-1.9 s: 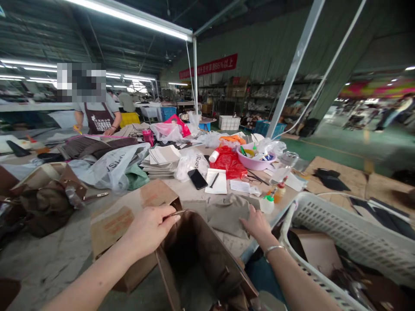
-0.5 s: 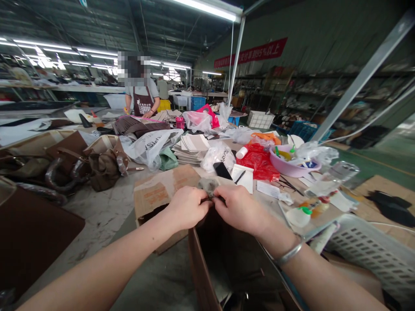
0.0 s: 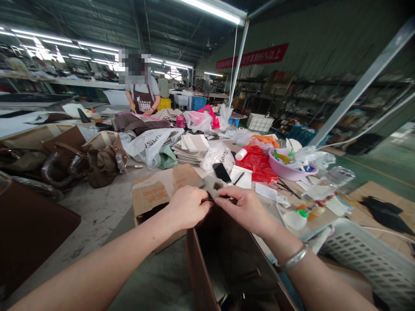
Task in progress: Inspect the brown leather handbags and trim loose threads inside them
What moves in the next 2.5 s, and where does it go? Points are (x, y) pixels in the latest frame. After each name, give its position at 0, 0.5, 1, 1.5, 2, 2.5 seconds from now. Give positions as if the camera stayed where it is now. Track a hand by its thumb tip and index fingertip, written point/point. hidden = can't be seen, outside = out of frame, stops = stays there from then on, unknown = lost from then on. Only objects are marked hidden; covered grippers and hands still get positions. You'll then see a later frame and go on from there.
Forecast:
large brown leather handbag: (232, 263) (233, 264) (230, 261) (232, 265) (232, 264) (230, 280)
grey-green cloth: (214, 186) (217, 186) (224, 189) (228, 197) (230, 190) (205, 184)
left hand: (211, 203)/(205, 209) (211, 202)/(205, 209) (211, 202)/(206, 208) (213, 203)/(207, 208) (192, 192)/(201, 185) (196, 230)/(208, 212)
right hand: (220, 199)/(216, 201) (229, 195)/(227, 196) (231, 196)/(225, 188) (239, 207)/(235, 212) (239, 196)/(235, 187) (204, 203)/(203, 208)

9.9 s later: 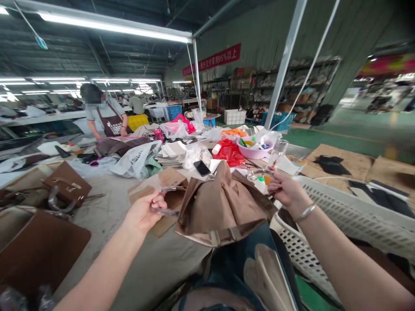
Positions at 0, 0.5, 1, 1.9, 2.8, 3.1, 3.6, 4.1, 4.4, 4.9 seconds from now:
brown handbag with loose lining: (222, 207) (213, 216) (194, 218) (198, 218) (201, 213) (203, 212) (194, 217) stops
left hand: (159, 191)/(161, 187) (159, 183)/(164, 180) (171, 230)/(171, 209) (186, 219)/(186, 210) (183, 217)/(186, 212) (184, 219)/(187, 214) (172, 232)/(177, 225) (182, 220)/(181, 210) (178, 218)/(179, 212) (179, 216)/(179, 215)

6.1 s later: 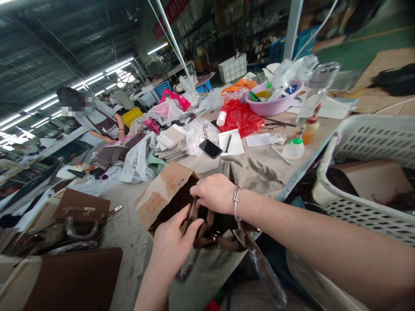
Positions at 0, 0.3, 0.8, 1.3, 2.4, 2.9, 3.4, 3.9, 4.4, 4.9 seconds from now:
brown handbag with loose lining: (217, 226) (218, 224) (217, 222) (215, 221) (216, 218) (217, 218) (218, 217) (228, 216) (223, 216) (217, 211)
left hand: (198, 222)/(193, 208) (193, 211)/(191, 219) (193, 211)/(189, 221) (199, 211)/(192, 201) (202, 188)/(198, 194) (202, 186)/(202, 191) (201, 184)/(199, 192) (207, 191)/(207, 186) (192, 200)/(199, 180) (205, 209)/(206, 212)
right hand: (199, 202)/(199, 199) (205, 205)/(201, 188) (203, 187)/(199, 182) (201, 187)/(203, 187) (241, 213)/(234, 208) (249, 231)/(237, 222) (250, 267)/(238, 223) (267, 244)/(258, 204) (275, 228)/(254, 195) (251, 206)/(230, 190)

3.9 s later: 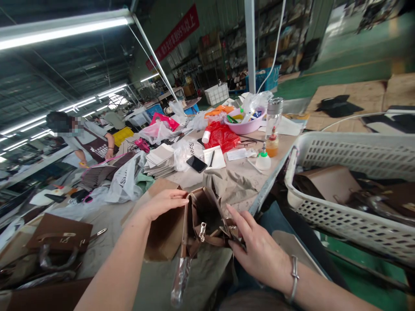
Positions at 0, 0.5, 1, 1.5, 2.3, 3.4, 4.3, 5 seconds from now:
brown handbag with loose lining: (206, 220) (202, 221) (198, 217) (191, 220) stops
left hand: (189, 201)/(190, 197) (176, 210)/(183, 192) (187, 217)/(188, 220) (184, 203)/(186, 205) (200, 208)/(204, 206) (202, 210)/(203, 210) (201, 204)/(200, 209) (203, 200)/(202, 205)
right hand: (238, 242)/(228, 206) (243, 227)/(224, 200) (226, 210)/(207, 198) (219, 229)/(211, 236) (215, 208)/(210, 203) (212, 206)/(208, 206) (211, 207)/(209, 197) (210, 206)/(212, 208)

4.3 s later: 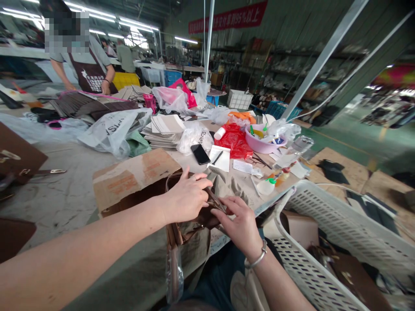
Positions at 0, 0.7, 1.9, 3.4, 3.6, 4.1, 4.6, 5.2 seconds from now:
left hand: (208, 202)/(202, 206) (210, 198)/(205, 202) (203, 194)/(197, 195) (191, 203)/(183, 203) (189, 207)/(184, 206) (192, 211)/(192, 215) (192, 187)/(189, 191) (192, 185)/(187, 190)
right hand: (216, 210)/(217, 198) (218, 209)/(216, 211) (214, 207)/(215, 209) (214, 206)/(222, 217) (215, 205)/(221, 217) (220, 203)/(223, 213) (217, 206)/(223, 218) (214, 206)/(221, 218)

